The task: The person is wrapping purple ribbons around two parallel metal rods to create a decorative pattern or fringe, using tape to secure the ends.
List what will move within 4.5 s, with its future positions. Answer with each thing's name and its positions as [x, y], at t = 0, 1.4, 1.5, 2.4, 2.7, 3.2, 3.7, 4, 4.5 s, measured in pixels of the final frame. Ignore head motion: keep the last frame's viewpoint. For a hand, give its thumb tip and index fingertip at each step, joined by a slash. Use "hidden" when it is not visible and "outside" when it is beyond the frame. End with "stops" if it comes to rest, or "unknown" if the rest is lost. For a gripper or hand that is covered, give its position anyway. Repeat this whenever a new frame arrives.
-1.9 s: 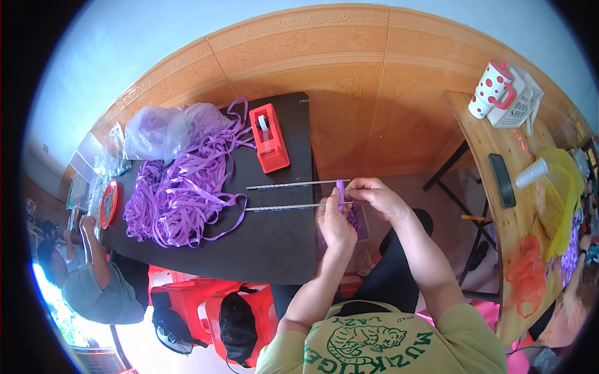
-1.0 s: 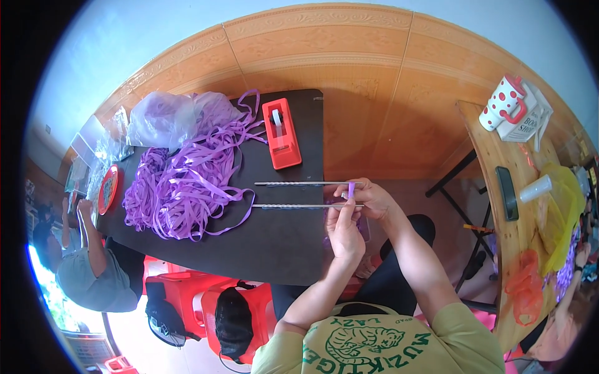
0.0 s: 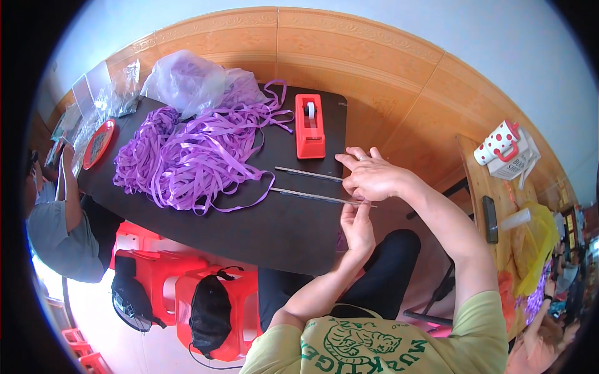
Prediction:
purple ribbon: [262, 197] [262, 197] [262, 197] [262, 197] [262, 197] [262, 197] [260, 200] [296, 222] [389, 265]
left hand: [366, 199]/[365, 198] [365, 199]/[365, 198] [363, 199]/[364, 198] [360, 206]/[360, 209] [367, 203]/[369, 208] [378, 290]/[382, 285] [290, 243]/[293, 238] [323, 285]/[329, 278] [351, 290]/[352, 288]
right hand: [361, 195]/[360, 194] [367, 193]/[369, 194] [368, 195]/[369, 195] [376, 188]/[370, 183] [372, 187]/[373, 183] [363, 210]/[364, 203] [371, 247]/[371, 235] [331, 283]/[321, 271] [425, 254]/[426, 231]

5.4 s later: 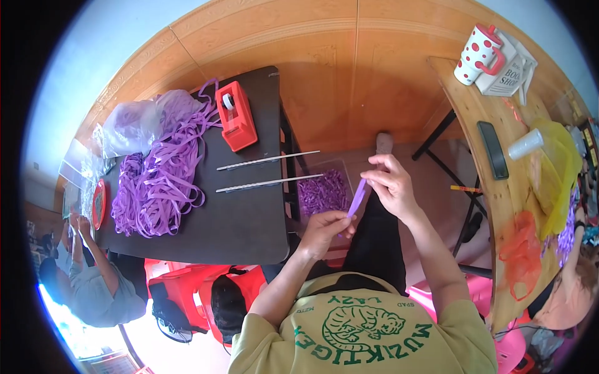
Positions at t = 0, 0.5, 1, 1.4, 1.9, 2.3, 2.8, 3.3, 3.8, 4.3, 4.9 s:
purple ribbon: [358, 198] [318, 160] [320, 168] [321, 171] [317, 175] [321, 185] [321, 183] [321, 181] [323, 188] [327, 197] [329, 198]
left hand: [348, 223]/[355, 219] [321, 178]/[322, 169] [320, 175]/[320, 170] [321, 172]/[320, 166] [321, 176]/[319, 172] [328, 216]/[322, 209] [326, 210]/[323, 209] [317, 175]/[317, 170] [318, 174]/[316, 168] [320, 186]/[324, 178] [319, 196]/[327, 193]
right hand: [372, 178]/[366, 174] [317, 142]/[314, 139] [319, 184]/[315, 180] [324, 198]/[323, 198] [326, 214]/[325, 215] [327, 212]/[324, 212] [325, 212]/[322, 212] [328, 216]/[326, 216] [328, 231]/[326, 229] [334, 242]/[334, 243] [368, 196]/[363, 193]

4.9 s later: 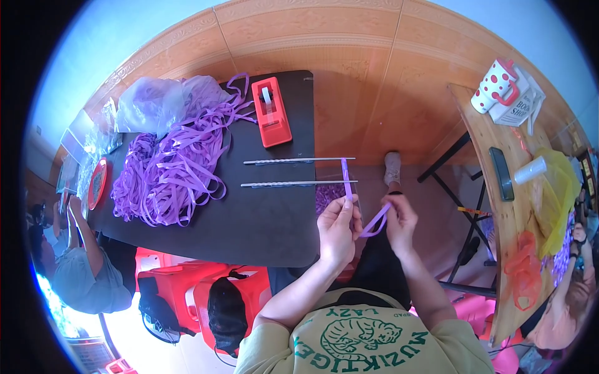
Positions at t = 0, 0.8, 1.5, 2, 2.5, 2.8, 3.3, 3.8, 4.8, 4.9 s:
purple ribbon: [352, 206] [350, 198] [350, 200] [351, 206] [350, 202] [350, 199] [348, 198] [347, 191] [345, 204] [346, 204]
left hand: [348, 201]/[356, 198] [348, 205]/[357, 204] [347, 208]/[358, 207] [348, 207]/[358, 207] [348, 208]/[359, 208] [348, 210]/[358, 209] [350, 217]/[356, 209] [348, 217]/[353, 211] [344, 246]/[351, 243] [343, 246]/[348, 242]
right hand: [388, 207]/[384, 203] [361, 197]/[360, 190] [368, 221]/[360, 213] [360, 248]/[362, 230] [352, 256]/[355, 240] [353, 255]/[354, 241] [358, 203]/[359, 198] [349, 198]/[355, 199] [343, 224]/[349, 226] [343, 226]/[349, 226]

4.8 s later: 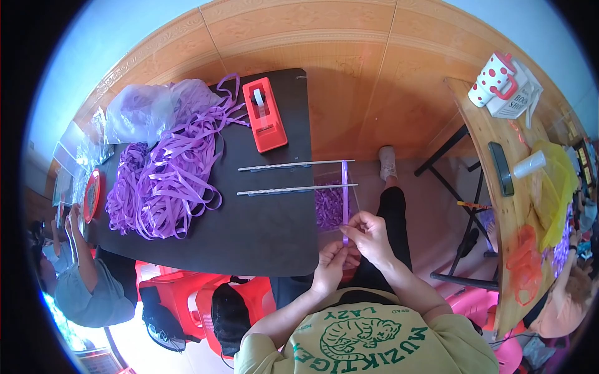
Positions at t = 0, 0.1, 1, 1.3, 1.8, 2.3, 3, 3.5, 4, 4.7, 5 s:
purple ribbon: [345, 206] [346, 205] [350, 203] [350, 194] [350, 199] [346, 190] [343, 194] [350, 202] [351, 212] [349, 206] [347, 203]
left hand: [345, 248]/[352, 244] [344, 248]/[350, 243] [350, 200]/[354, 197] [354, 214]/[356, 213] [372, 259]/[366, 240] [347, 150]/[345, 152] [346, 163]/[340, 163] [350, 250]/[349, 223] [348, 204]/[352, 199] [349, 218]/[358, 218] [347, 232]/[358, 233]
right hand: [344, 227]/[350, 229] [344, 228]/[350, 229] [363, 224]/[367, 220] [360, 206]/[353, 195] [355, 216]/[348, 208] [354, 221]/[347, 209] [354, 229]/[347, 217] [362, 252]/[357, 239] [363, 261]/[356, 251] [354, 212]/[348, 198] [351, 214]/[345, 202]

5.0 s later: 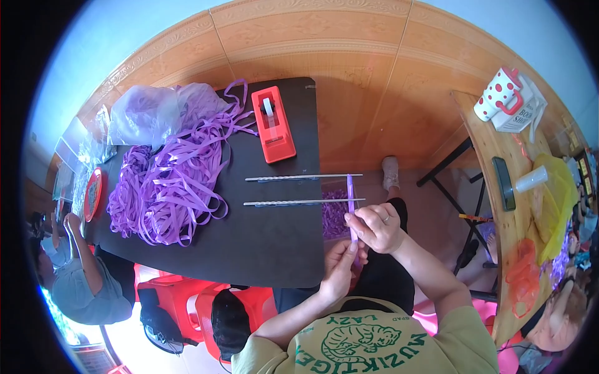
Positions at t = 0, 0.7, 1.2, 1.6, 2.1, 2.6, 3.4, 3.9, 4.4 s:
purple ribbon: [353, 217] [363, 194] [349, 165] [353, 190] [350, 196] [351, 215] [356, 221] [352, 177] [352, 189]
left hand: [352, 245]/[362, 246] [348, 232]/[358, 226] [347, 191]/[347, 182] [352, 185]/[343, 168] [350, 220]/[355, 215] [351, 255]/[359, 252] [355, 253]/[359, 245] [347, 206]/[345, 196] [349, 190]/[347, 178]
right hand: [357, 227]/[352, 216] [363, 175]/[359, 172] [346, 145]/[342, 150] [343, 182]/[339, 183] [371, 205]/[371, 200] [359, 231]/[353, 223] [356, 236]/[357, 227] [346, 160]/[349, 162] [347, 186]/[342, 187]

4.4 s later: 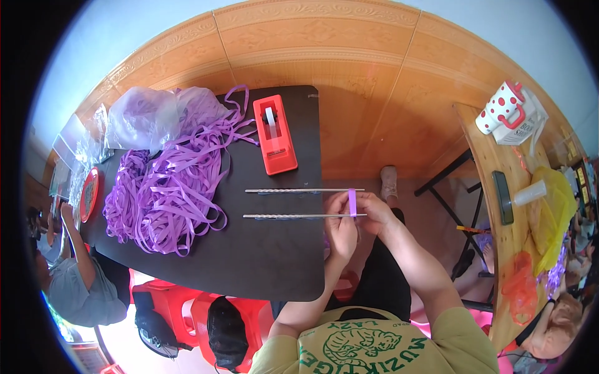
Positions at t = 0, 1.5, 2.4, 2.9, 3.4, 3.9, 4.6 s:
piece of clear tape: hidden hidden [272, 135] [288, 144] [288, 145] [289, 146] [362, 204]
left hand: [350, 203]/[348, 191] [350, 220]/[362, 217] [357, 223]/[367, 212] [359, 224]/[367, 216] [357, 224]/[367, 218] [359, 222]/[369, 215] [348, 218]/[362, 214]
right hand: [347, 198]/[342, 199] [307, 141]/[307, 145] [280, 140]/[281, 140] [295, 154]/[296, 158] [294, 153]/[295, 157] [295, 153]/[297, 158] [365, 191]/[369, 196]

